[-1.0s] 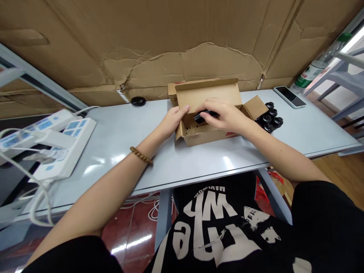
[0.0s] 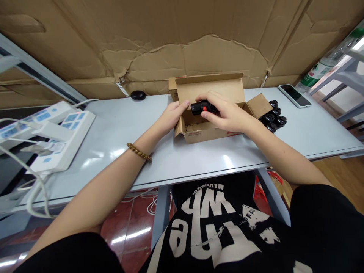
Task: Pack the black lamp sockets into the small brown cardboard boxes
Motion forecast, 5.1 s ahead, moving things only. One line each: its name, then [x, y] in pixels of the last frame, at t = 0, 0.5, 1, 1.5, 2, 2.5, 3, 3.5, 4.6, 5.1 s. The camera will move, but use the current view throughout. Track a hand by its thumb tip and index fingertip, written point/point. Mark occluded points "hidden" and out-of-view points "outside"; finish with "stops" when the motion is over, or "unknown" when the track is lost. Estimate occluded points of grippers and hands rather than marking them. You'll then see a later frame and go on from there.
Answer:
black lamp socket with red button: [203, 108] [203, 113] [203, 115] [202, 118] [204, 123] [200, 118] [202, 120] [201, 116] [203, 121] [205, 125]
right hand: [202, 113]/[195, 107] [204, 114]/[193, 111] [201, 119]/[192, 108] [204, 120]/[191, 118] [205, 125]/[193, 126] [204, 122]/[190, 116] [202, 123]/[191, 120] [201, 119]/[191, 113] [202, 124]/[195, 122] [202, 128]/[197, 130]

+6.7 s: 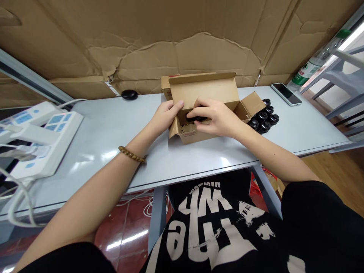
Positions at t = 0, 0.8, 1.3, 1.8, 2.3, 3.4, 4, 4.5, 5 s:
black lamp socket with red button: [197, 119] [195, 116] [195, 117] [194, 114] [195, 115] [194, 117] [189, 114] [186, 127] [186, 124]
right hand: [196, 120]/[188, 121] [197, 117]/[184, 115] [195, 116]/[186, 116] [198, 115]/[186, 114] [198, 119]/[188, 126] [194, 124]/[192, 115] [194, 123]/[186, 113] [198, 123]/[195, 125] [192, 128]/[191, 125]

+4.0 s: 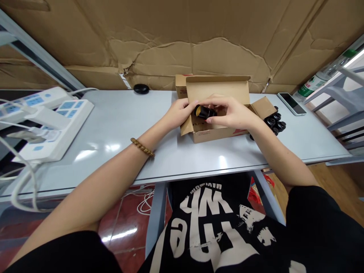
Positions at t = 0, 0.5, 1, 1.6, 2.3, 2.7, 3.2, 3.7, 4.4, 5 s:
black lamp socket with red button: [205, 113] [199, 126] [198, 122] stops
black lamp socket with red button: hidden hidden hidden hidden hidden hidden hidden [255, 100] [222, 108] [208, 118]
left hand: [200, 100]/[197, 110] [199, 101]/[195, 111] [200, 102]/[196, 112] [205, 103]/[197, 112] [204, 103]/[196, 112] [202, 99]/[193, 112] [193, 97]/[188, 108] [200, 103]/[198, 106] [202, 103]/[201, 106] [202, 103]/[200, 108]
right hand: [207, 122]/[199, 112] [208, 123]/[205, 125] [202, 128]/[201, 124] [199, 128]/[203, 127] [198, 127]/[198, 126] [234, 82]/[243, 94] [251, 107]/[254, 104] [255, 99]/[251, 101] [215, 116]/[209, 107] [204, 125]/[197, 115]

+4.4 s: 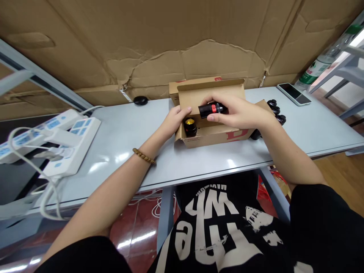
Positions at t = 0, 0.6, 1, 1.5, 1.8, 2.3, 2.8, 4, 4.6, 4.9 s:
black lamp socket with red button: [212, 110] [201, 120] [201, 118] stops
right hand: [205, 119]/[200, 110] [198, 128]/[190, 119] [198, 126]/[186, 117] [199, 128]/[188, 116] [199, 127]/[186, 118] [196, 126]/[187, 117] [196, 127]/[187, 116] [197, 121]/[188, 115] [200, 125]/[188, 115] [197, 123]/[187, 117]

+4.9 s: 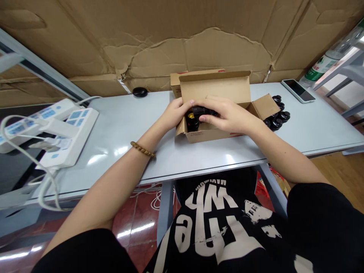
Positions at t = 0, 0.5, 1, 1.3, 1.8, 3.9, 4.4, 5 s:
black lamp socket with red button: [205, 111] [206, 109] [205, 107] [210, 112] [206, 123] [193, 128] stops
black lamp socket with red button: hidden hidden hidden hidden hidden hidden [265, 70] [233, 87]
right hand: [200, 117]/[190, 111] [203, 116]/[193, 106] [202, 114]/[193, 106] [205, 121]/[206, 106] [203, 127]/[203, 129] [248, 96]/[256, 104] [267, 47]/[263, 66] [226, 91]/[223, 80]

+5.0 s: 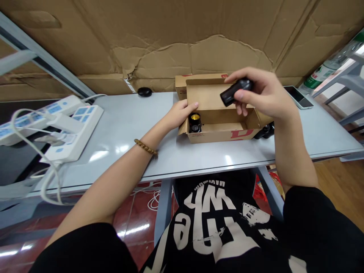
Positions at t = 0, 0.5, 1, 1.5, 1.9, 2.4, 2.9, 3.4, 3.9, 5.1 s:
black lamp socket with red button: [236, 91] [212, 109] [213, 106] [216, 110] [213, 108] [218, 110] [213, 108] [218, 112] [217, 111] [216, 120]
right hand: [229, 95]/[227, 85] [209, 113]/[206, 107] [210, 115]/[206, 104] [213, 114]/[208, 109] [211, 116]/[206, 106] [212, 115]/[210, 109] [211, 115]/[209, 105] [211, 116]/[210, 111] [209, 119]/[209, 112] [211, 126]/[210, 122]

